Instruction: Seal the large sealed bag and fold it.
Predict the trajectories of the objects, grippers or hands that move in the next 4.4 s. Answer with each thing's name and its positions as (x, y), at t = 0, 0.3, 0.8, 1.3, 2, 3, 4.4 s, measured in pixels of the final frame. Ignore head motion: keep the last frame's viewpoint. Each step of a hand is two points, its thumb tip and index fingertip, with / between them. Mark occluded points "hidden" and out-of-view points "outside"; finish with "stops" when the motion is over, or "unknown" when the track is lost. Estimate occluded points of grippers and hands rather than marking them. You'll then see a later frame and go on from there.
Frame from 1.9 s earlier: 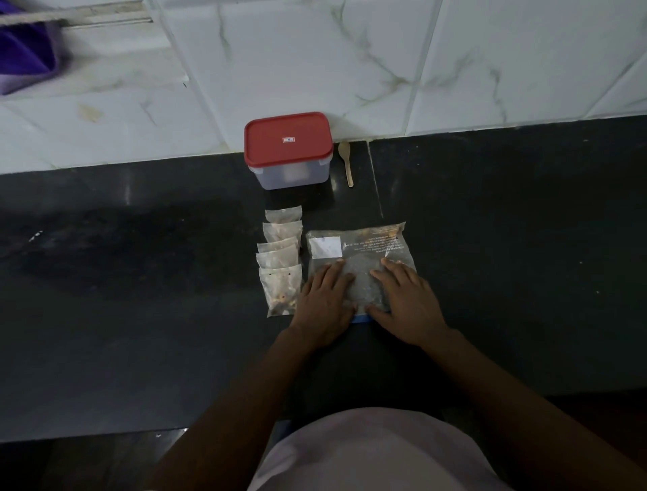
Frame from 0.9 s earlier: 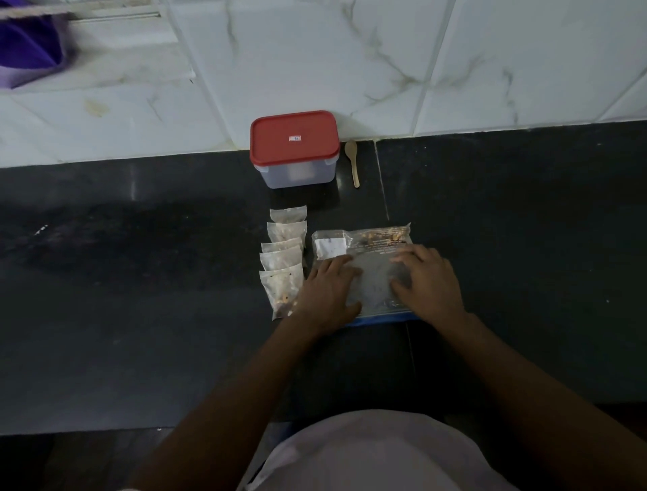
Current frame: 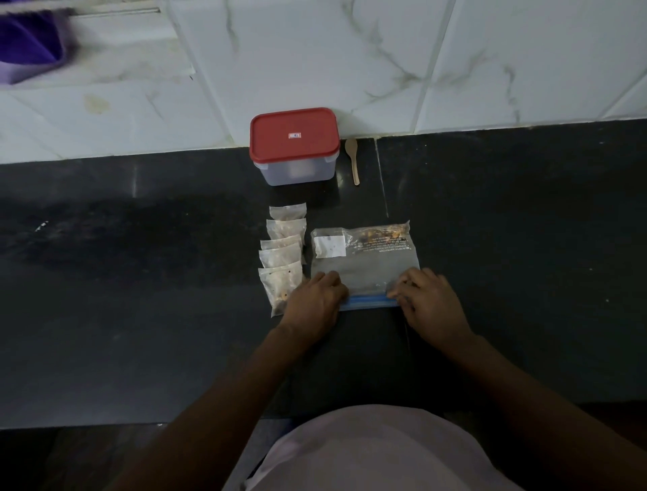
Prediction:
large clear zip bag: (364, 265) (364, 265) (364, 260) (362, 255) (362, 250) (362, 239) (363, 244)
left hand: (345, 302)/(347, 292) (344, 305)/(345, 298) (343, 288)/(345, 280) (341, 282)/(341, 270) (336, 275)/(337, 267) (333, 253)/(334, 244) (338, 263)/(349, 237)
right hand: (399, 304)/(391, 296) (397, 309)/(390, 299) (395, 291)/(386, 287) (389, 283)/(388, 276) (393, 273)/(393, 267) (396, 249)/(391, 246) (394, 266)/(383, 244)

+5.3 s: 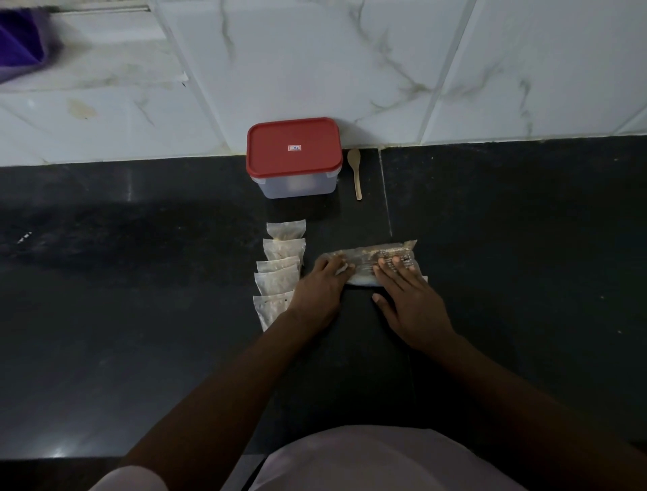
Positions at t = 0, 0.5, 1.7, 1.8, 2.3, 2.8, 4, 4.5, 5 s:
large clear zip bag: (367, 264) (368, 267) (380, 283) (382, 278) (388, 300) (385, 304) (383, 301) (424, 277) (424, 266)
left hand: (339, 287)/(352, 258) (340, 290)/(351, 258) (348, 270)/(357, 261) (351, 264)/(361, 259) (376, 289)/(381, 259) (377, 314)/(374, 271) (354, 274)/(339, 248) (399, 276)/(403, 237) (402, 273)/(407, 236)
right hand: (378, 294)/(381, 266) (387, 290)/(378, 267) (401, 288)/(398, 276) (405, 291)/(404, 277) (388, 307)/(396, 277) (375, 325)/(393, 282) (390, 313)/(398, 289) (418, 292)/(429, 272) (404, 305)/(417, 270)

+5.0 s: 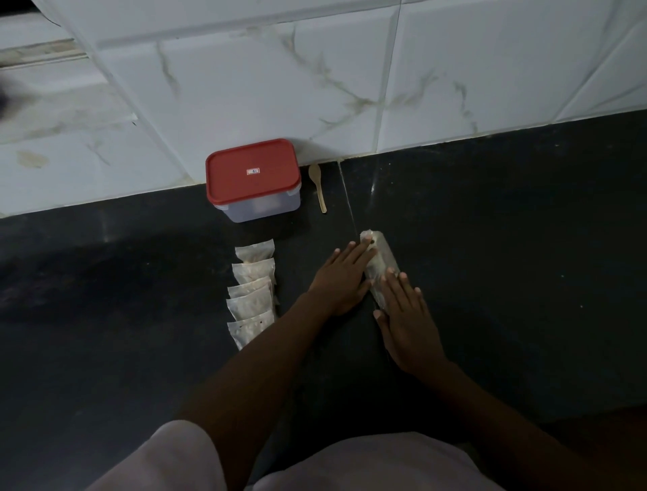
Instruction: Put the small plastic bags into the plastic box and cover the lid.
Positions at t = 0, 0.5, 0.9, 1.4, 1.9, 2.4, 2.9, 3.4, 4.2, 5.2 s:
large clear zip bag: (382, 271) (376, 272) (363, 290) stops
clear plastic box: (258, 205) (258, 205) (258, 205) (257, 202) (262, 203) (304, 236) (336, 328) (332, 344) (338, 337) (332, 307)
red plastic lid: (253, 171) (253, 171) (253, 171) (247, 170) (253, 171) (293, 200) (328, 293) (326, 313) (327, 308) (312, 232)
left hand: (372, 279)/(372, 243) (352, 278)/(356, 254) (287, 253)/(281, 235) (221, 182)/(204, 192) (214, 188)/(215, 184) (248, 226)/(245, 212) (279, 324)/(270, 301) (299, 351)/(270, 316) (298, 344)/(271, 279) (308, 349)/(279, 277)
right hand: (377, 310)/(385, 275) (369, 301)/(366, 281) (323, 259)/(325, 232) (287, 170)/(307, 166) (285, 171)/(291, 164) (337, 197)/(342, 181) (377, 294)/(380, 270) (339, 327)/(342, 280) (281, 349)/(296, 305) (314, 229)/(326, 194)

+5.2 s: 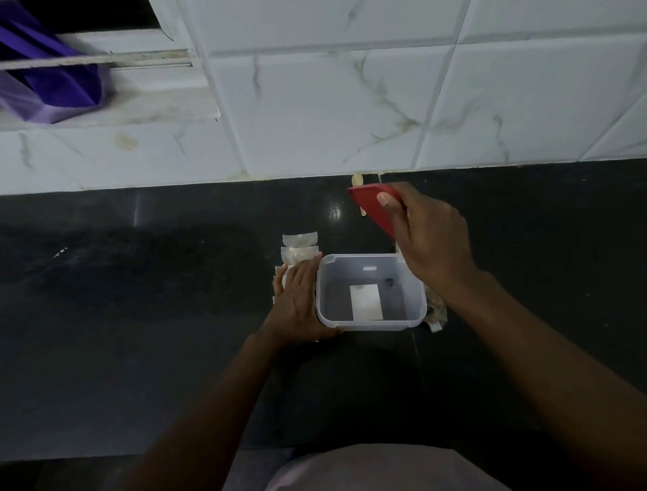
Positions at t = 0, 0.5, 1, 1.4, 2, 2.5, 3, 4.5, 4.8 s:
large clear zip bag: (436, 305) (436, 305) (436, 305) (436, 305) (436, 305) (436, 305) (436, 305) (428, 272) (431, 268)
red plastic lid: (378, 206) (368, 212) (343, 199) (318, 193) (311, 204) stops
left hand: (349, 322)/(328, 257) (336, 230)/(332, 220) (303, 214)/(300, 207) (278, 191)/(282, 183) (277, 206)/(271, 197) (278, 211)/(271, 201) (278, 251)/(277, 249) (408, 248)/(425, 238) (403, 253)/(418, 244)
right hand: (381, 202)/(389, 180) (402, 149)/(398, 185) (391, 199)/(384, 196) (363, 205)/(363, 206) (345, 213)/(349, 213) (346, 209)/(351, 208) (305, 251)/(305, 247) (418, 290)/(430, 287) (422, 281)/(431, 278)

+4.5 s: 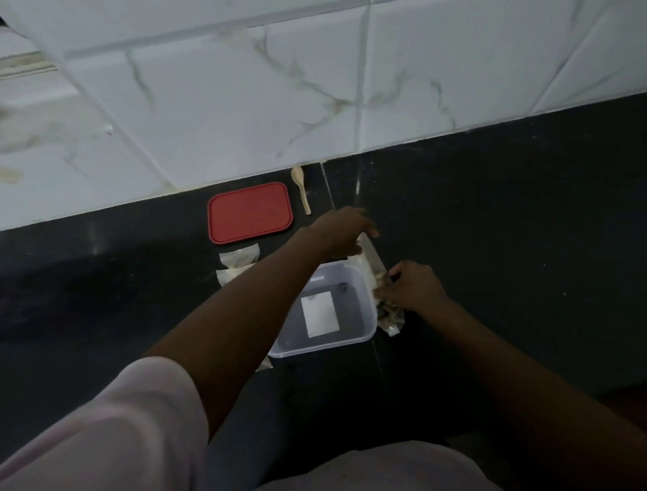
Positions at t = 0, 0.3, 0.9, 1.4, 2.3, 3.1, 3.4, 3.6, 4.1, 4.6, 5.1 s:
large clear zip bag: (376, 278) (380, 270) (325, 221) (280, 292) (285, 316) (282, 315) (217, 343) stops
small clear filled bag: (265, 363) (265, 363) (265, 363) (265, 363) (265, 363) (265, 363) (265, 363) (265, 363) (241, 351) (216, 316) (267, 294)
left hand: (357, 247)/(375, 232) (354, 252)/(370, 238) (290, 221)/(285, 209) (269, 290)/(253, 278) (288, 296)/(284, 281) (303, 308)/(310, 291) (281, 289)/(286, 280) (246, 285)/(246, 277) (224, 338)/(228, 323) (197, 303)/(203, 301) (243, 279)/(253, 271)
right hand: (373, 292)/(386, 285) (377, 281)/(385, 276) (372, 230)/(372, 217) (351, 262)/(353, 250) (333, 294)/(333, 280) (325, 312)/(321, 299) (308, 284)/(300, 277) (260, 275)/(254, 267) (243, 323)/(244, 318) (219, 306)/(228, 306) (281, 273)/(277, 274)

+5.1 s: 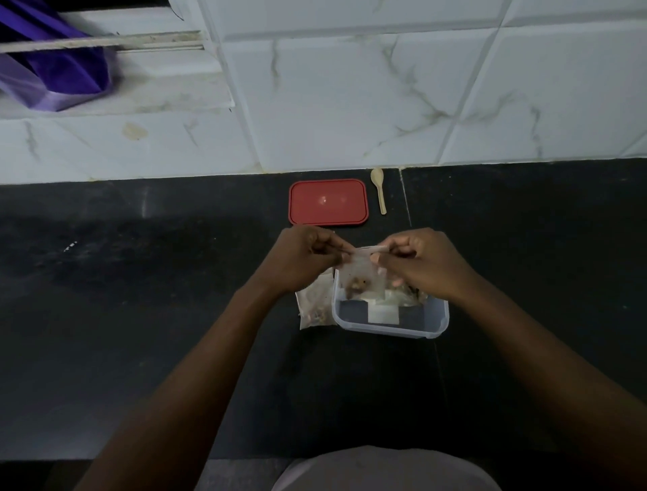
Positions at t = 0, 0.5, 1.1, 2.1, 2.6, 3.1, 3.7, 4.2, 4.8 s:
small clear filled bag: (361, 274) (364, 301) (370, 308) stops
small clear filled bag: (316, 305) (316, 305) (316, 305) (313, 307) (350, 249) (423, 298) (399, 306) stops
small clear filled bag: (311, 277) (311, 277) (311, 277) (311, 277) (311, 277) (311, 277) (311, 277) (316, 290) (373, 256)
left hand: (339, 257)/(350, 251) (353, 281)/(359, 270) (359, 279)/(361, 270) (307, 290)/(306, 282) (346, 239)/(345, 229) (398, 278)/(403, 273) (364, 254)/(366, 248) (301, 274)/(300, 265) (347, 239)/(357, 236)
right hand: (377, 258)/(373, 258) (378, 293)/(376, 291) (389, 281)/(383, 274) (325, 281)/(324, 282) (364, 233)/(362, 237) (428, 281)/(425, 278) (399, 264)/(397, 257) (321, 280)/(319, 267) (379, 239)/(377, 240)

